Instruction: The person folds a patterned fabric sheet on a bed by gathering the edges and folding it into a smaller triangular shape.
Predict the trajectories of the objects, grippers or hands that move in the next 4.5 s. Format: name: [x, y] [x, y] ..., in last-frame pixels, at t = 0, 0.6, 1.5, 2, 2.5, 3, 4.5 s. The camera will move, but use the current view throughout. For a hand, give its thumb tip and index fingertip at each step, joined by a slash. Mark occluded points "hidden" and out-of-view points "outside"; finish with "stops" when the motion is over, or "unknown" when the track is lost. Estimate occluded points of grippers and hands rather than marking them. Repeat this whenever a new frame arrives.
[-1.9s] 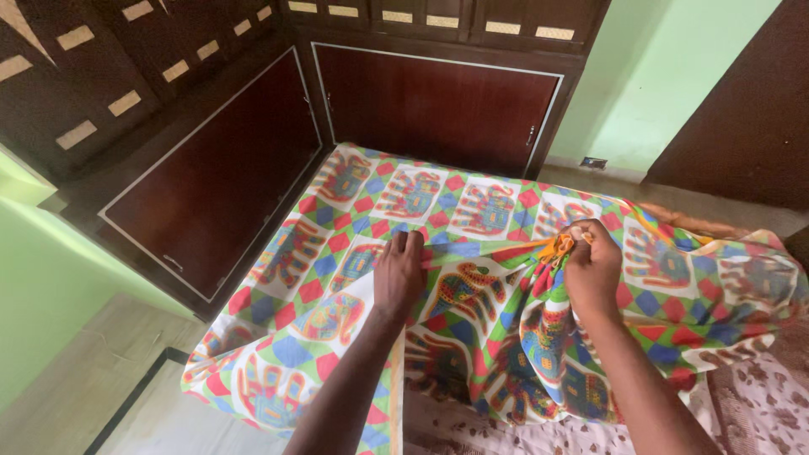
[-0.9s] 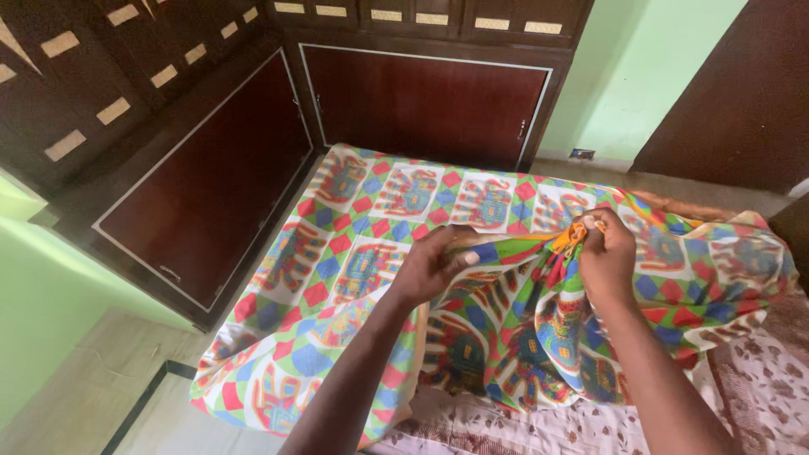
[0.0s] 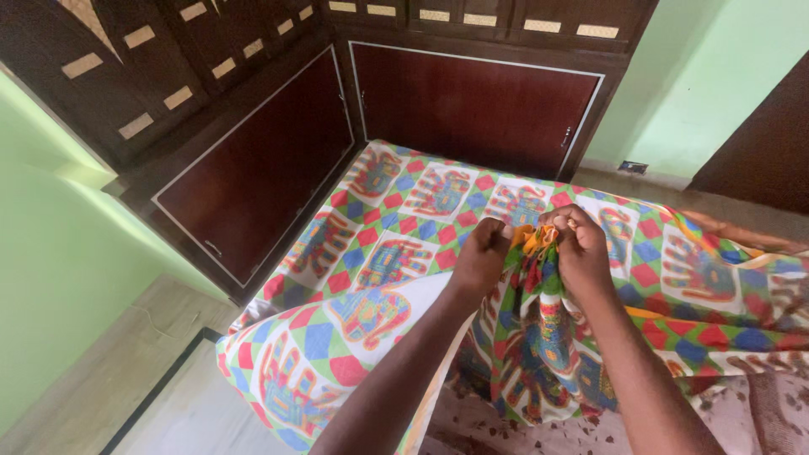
colorful elephant-patterned sheet: [521, 281] [531, 276] [511, 268] [473, 269] [456, 272] stops
left hand: [508, 228]/[507, 237] [521, 229]/[515, 224] [471, 249]/[469, 237] [463, 211]/[464, 206] [449, 225]/[454, 224] [426, 249]/[423, 240] [441, 220]/[441, 217]
right hand: [558, 215]/[546, 224] [547, 228]/[536, 221] [550, 200]/[538, 195] [486, 202]/[472, 195] [474, 216]/[463, 212] [493, 218]/[477, 211] [463, 215]/[446, 202]

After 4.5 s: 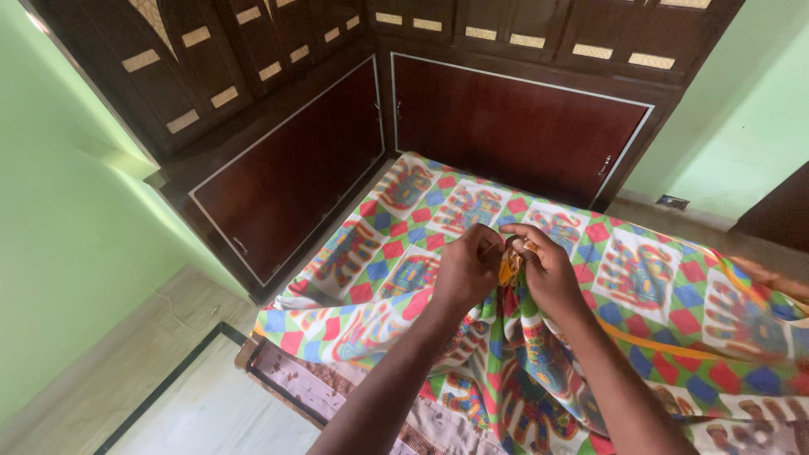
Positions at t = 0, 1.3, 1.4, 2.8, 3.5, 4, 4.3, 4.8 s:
colorful elephant-patterned sheet: [512, 301] [506, 304] [508, 304] [505, 307] [490, 307] [487, 307] [482, 308] [479, 308]
left hand: [495, 248]/[495, 244] [483, 257]/[481, 251] [481, 253]/[481, 251] [491, 284]/[486, 265] [452, 281]/[453, 264] [429, 344]/[421, 326] [413, 326]/[406, 319] [453, 263]/[457, 272]
right hand: [517, 244]/[501, 230] [530, 258]/[513, 250] [535, 255]/[518, 245] [534, 254]/[522, 247] [533, 256]/[514, 247] [535, 255]/[523, 247] [541, 249]/[532, 246] [498, 248]/[486, 243]

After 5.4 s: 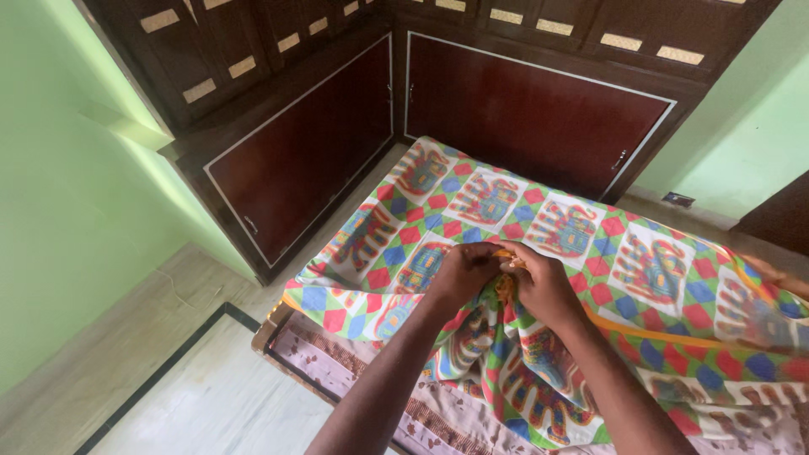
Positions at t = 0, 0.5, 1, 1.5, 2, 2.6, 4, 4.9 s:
colorful elephant-patterned sheet: [508, 303] [515, 301] [516, 299] [523, 301] [510, 299] [502, 304] [510, 300] [516, 287]
left hand: [502, 263]/[508, 256] [504, 266]/[499, 256] [491, 271]/[495, 257] [502, 295]/[498, 288] [468, 312]/[460, 304] [462, 336]/[461, 330] [497, 281]/[503, 263] [467, 252]/[456, 260]
right hand: [514, 272]/[500, 242] [529, 261]/[520, 256] [541, 259]/[532, 252] [541, 257]/[534, 251] [535, 262]/[526, 254] [536, 272]/[528, 262] [516, 260]/[516, 254] [577, 240]/[582, 226]

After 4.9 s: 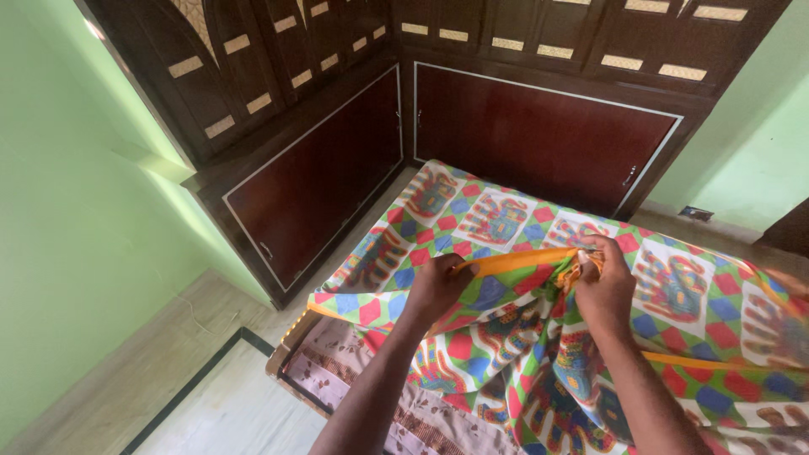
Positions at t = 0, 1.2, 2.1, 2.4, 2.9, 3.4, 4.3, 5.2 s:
colorful elephant-patterned sheet: [525, 303] [531, 342] [533, 340] [532, 332] [528, 317] [550, 317] [556, 312] [572, 341]
left hand: [475, 269]/[465, 278] [527, 309]/[529, 302] [535, 299]/[540, 280] [536, 282]/[532, 279] [537, 251]/[530, 252] [535, 189]/[529, 195] [547, 157]/[544, 163] [521, 216]/[522, 222]
right hand: [584, 255]/[588, 241] [533, 319]/[515, 290] [532, 304]/[508, 288] [532, 307]/[516, 258] [541, 319]/[539, 274] [603, 355]/[617, 341] [700, 388]/[681, 372] [667, 454]/[651, 451]

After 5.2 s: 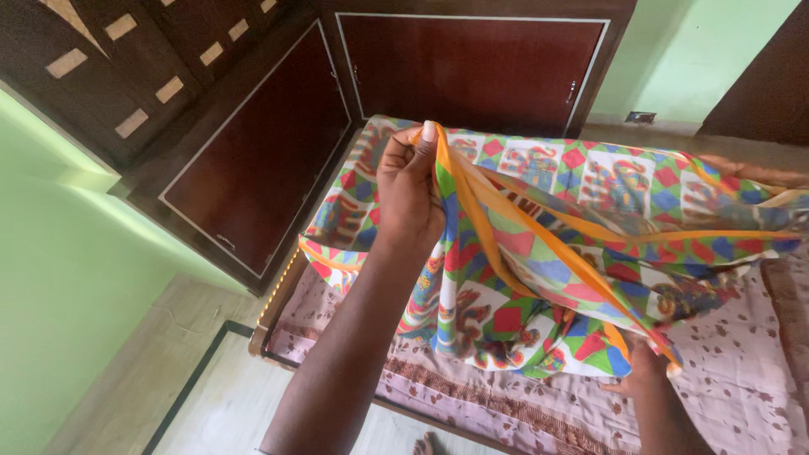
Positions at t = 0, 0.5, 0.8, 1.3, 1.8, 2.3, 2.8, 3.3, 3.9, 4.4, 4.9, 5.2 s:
colorful elephant-patterned sheet: [518, 246] [524, 261] [524, 264] [565, 263] [549, 244] [528, 246] [530, 247] [523, 258] [520, 255] [505, 257] [524, 259] [524, 260]
left hand: [422, 127]/[426, 134] [422, 157]/[422, 164] [491, 169]/[475, 176] [494, 177]/[486, 175] [487, 152]/[479, 152] [469, 151]/[457, 148] [462, 162]/[446, 158] [457, 211]/[470, 205] [510, 217]/[508, 203] [491, 202]/[497, 193] [512, 221]/[503, 207] [509, 206]/[497, 207]
right hand: [628, 331]/[615, 331] [637, 303]/[626, 302] [543, 301]/[537, 296] [484, 258]/[485, 232] [477, 257]/[479, 236] [539, 276]/[534, 258] [551, 260]/[548, 241] [536, 262]/[527, 256] [519, 218]/[518, 222] [510, 256]/[517, 265] [541, 235]/[535, 233] [543, 235]/[537, 237]

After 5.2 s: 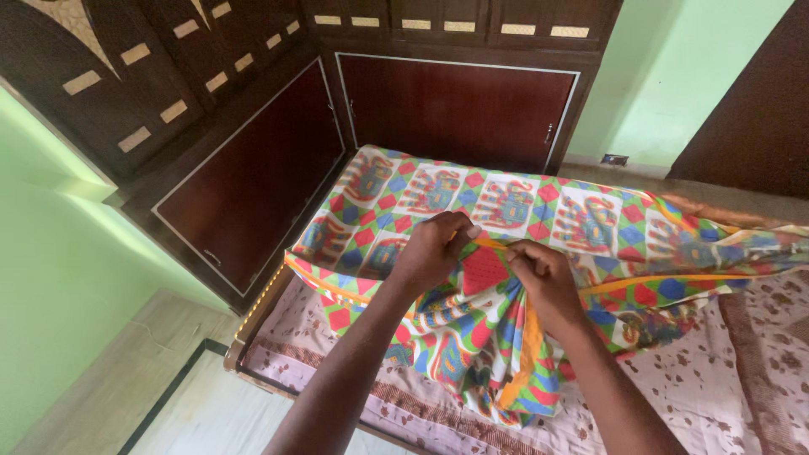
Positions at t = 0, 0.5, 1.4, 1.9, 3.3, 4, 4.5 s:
colorful elephant-patterned sheet: [493, 281] [488, 287] [515, 290] [487, 281] [538, 293] [524, 284] [516, 265]
left hand: [479, 230]/[469, 231] [499, 217]/[495, 208] [489, 182]/[481, 179] [497, 195]/[486, 191] [517, 245]/[510, 242] [516, 262]/[527, 249] [532, 223]/[526, 215]
right hand: [511, 259]/[506, 261] [500, 271]/[506, 256] [562, 277]/[533, 263] [473, 287]/[490, 248] [574, 274]/[586, 291] [539, 310]/[559, 313] [529, 309]/[538, 313]

